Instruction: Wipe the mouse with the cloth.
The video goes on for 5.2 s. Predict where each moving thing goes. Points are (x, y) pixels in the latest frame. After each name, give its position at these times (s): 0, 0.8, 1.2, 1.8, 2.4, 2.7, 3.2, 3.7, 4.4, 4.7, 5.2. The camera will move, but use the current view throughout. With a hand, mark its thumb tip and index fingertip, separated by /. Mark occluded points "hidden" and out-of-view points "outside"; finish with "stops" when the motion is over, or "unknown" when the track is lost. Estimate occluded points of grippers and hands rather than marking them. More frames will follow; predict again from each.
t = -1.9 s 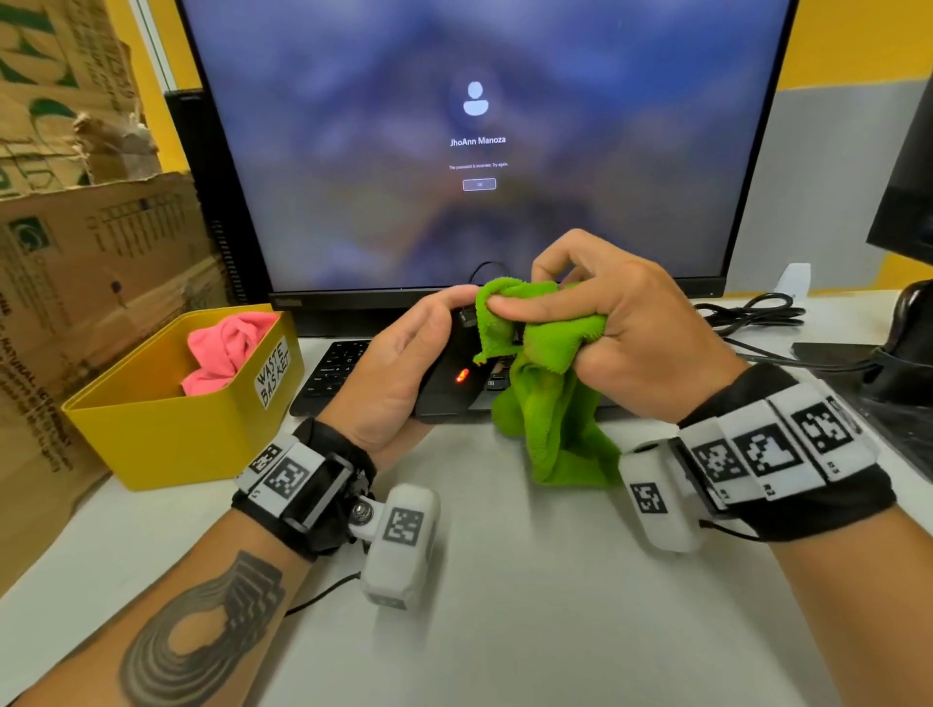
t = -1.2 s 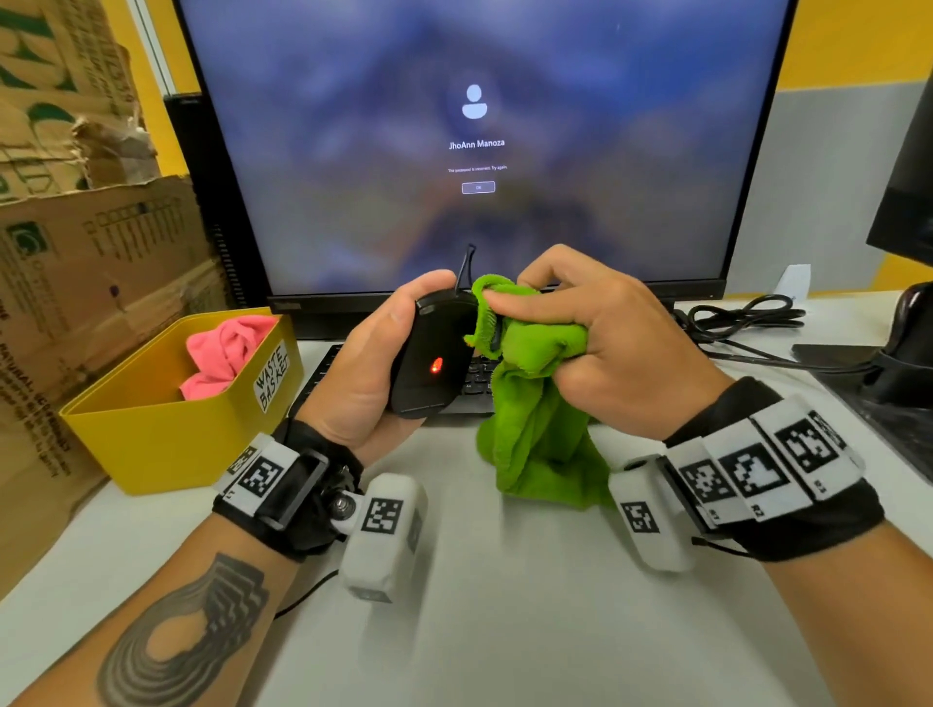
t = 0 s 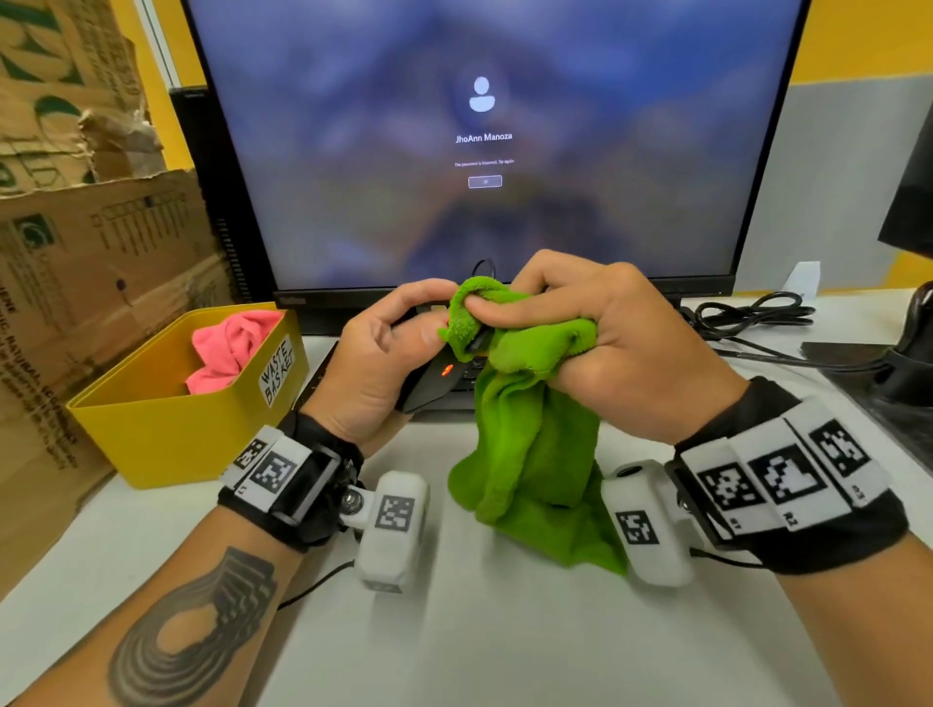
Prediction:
black wired mouse: (442, 361) (456, 346) (456, 344) (492, 343) (540, 326) (536, 330) (619, 320) (588, 306) (543, 285) (520, 302) (581, 268)
green cloth: (531, 423) (528, 409) (537, 376) (563, 376) (533, 419) (522, 428) (461, 370) (576, 323) (492, 303) (461, 303) (514, 340)
left hand: (461, 320)/(464, 293) (479, 357)/(463, 309) (478, 370)/(460, 296) (543, 400)/(501, 297) (571, 391)/(481, 253) (520, 393)/(525, 342) (454, 326)/(467, 319) (576, 217)/(585, 201) (500, 210)/(504, 276) (461, 220)/(496, 247) (562, 295)/(555, 297)
right hand: (515, 352)/(466, 305) (506, 335)/(518, 313) (555, 326)/(570, 290) (577, 329)/(594, 284) (586, 337)/(568, 266) (567, 383)/(552, 291) (628, 317)/(614, 283) (579, 303)/(584, 297) (516, 380)/(520, 288) (489, 394)/(508, 307) (524, 351)/(538, 301)

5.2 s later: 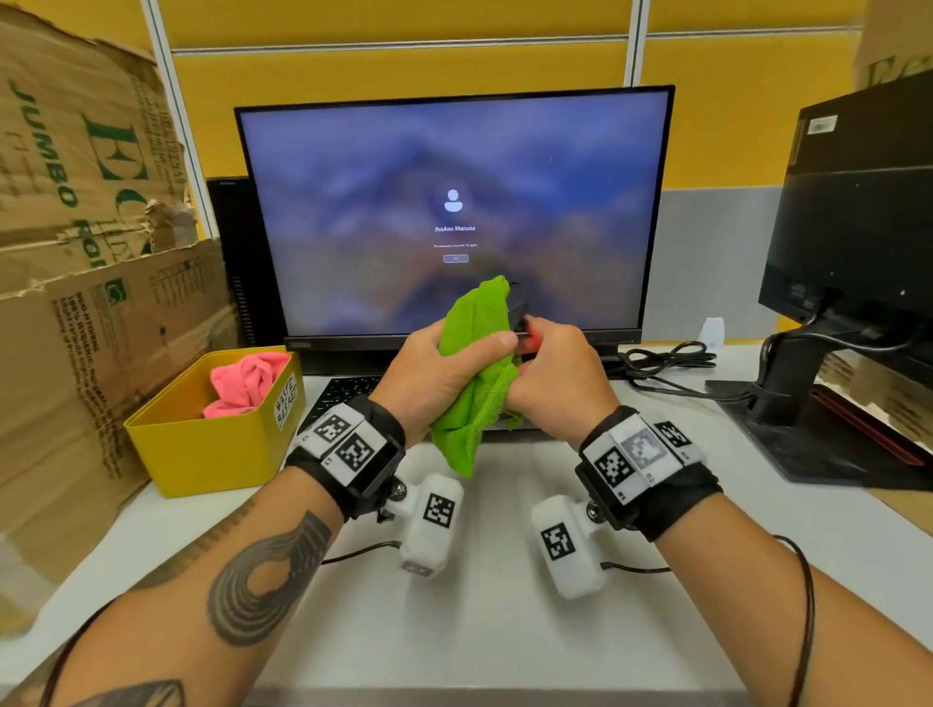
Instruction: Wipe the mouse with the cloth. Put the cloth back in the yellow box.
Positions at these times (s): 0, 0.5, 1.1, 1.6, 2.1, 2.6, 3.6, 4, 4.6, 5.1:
black wired mouse: (518, 324) (515, 332) (552, 368) (552, 378) (549, 376) (552, 375) (381, 382) (434, 384) (629, 412) (693, 426)
green cloth: (474, 372) (472, 388) (435, 370) (499, 382) (434, 362) (408, 368) (248, 387) (235, 389) (215, 392) (215, 392)
left hand: (505, 341)/(501, 343) (499, 358)/(494, 372) (448, 325)/(451, 347) (524, 341)/(490, 312) (454, 302)/(418, 313) (411, 321)/(409, 345) (216, 390)/(206, 402) (360, 338)/(346, 358) (562, 370)/(576, 349) (643, 358)/(626, 382)
right hand: (480, 379)/(491, 345) (523, 325)/(515, 304) (575, 322)/(524, 333) (543, 321)/(499, 332) (567, 326)/(519, 341) (542, 363)/(536, 347) (374, 376)/(373, 363) (431, 376)/(430, 366) (595, 418)/(640, 366) (669, 419)/(685, 417)

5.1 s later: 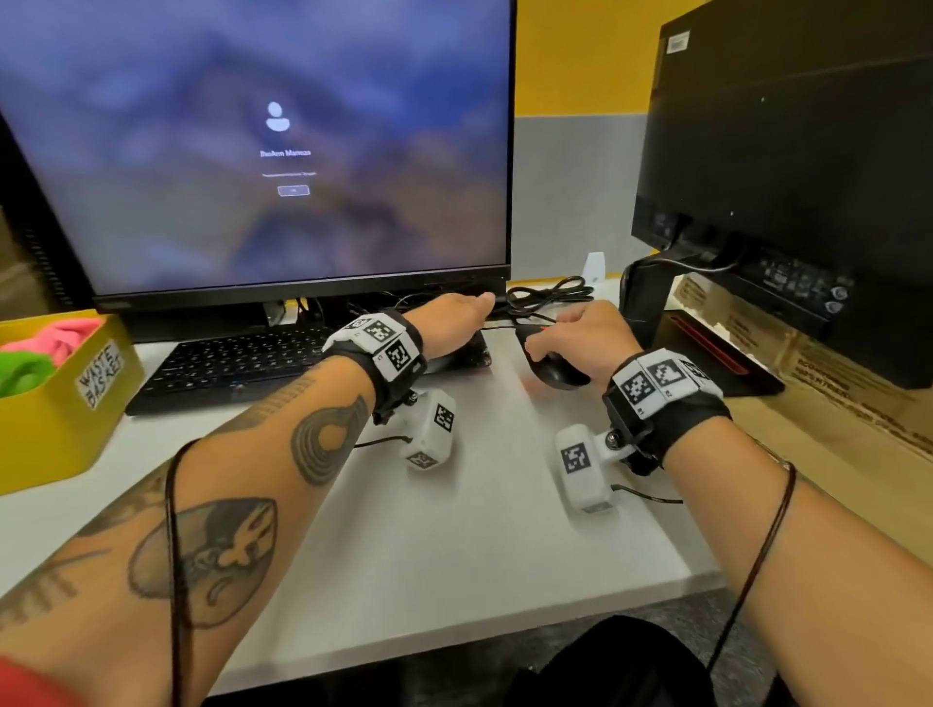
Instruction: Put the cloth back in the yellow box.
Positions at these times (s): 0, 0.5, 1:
left hand: (502, 293)/(496, 320) (512, 311)/(510, 320) (503, 354)/(517, 356)
right hand: (529, 353)/(545, 350) (509, 360)/(546, 339) (529, 352)/(555, 345)

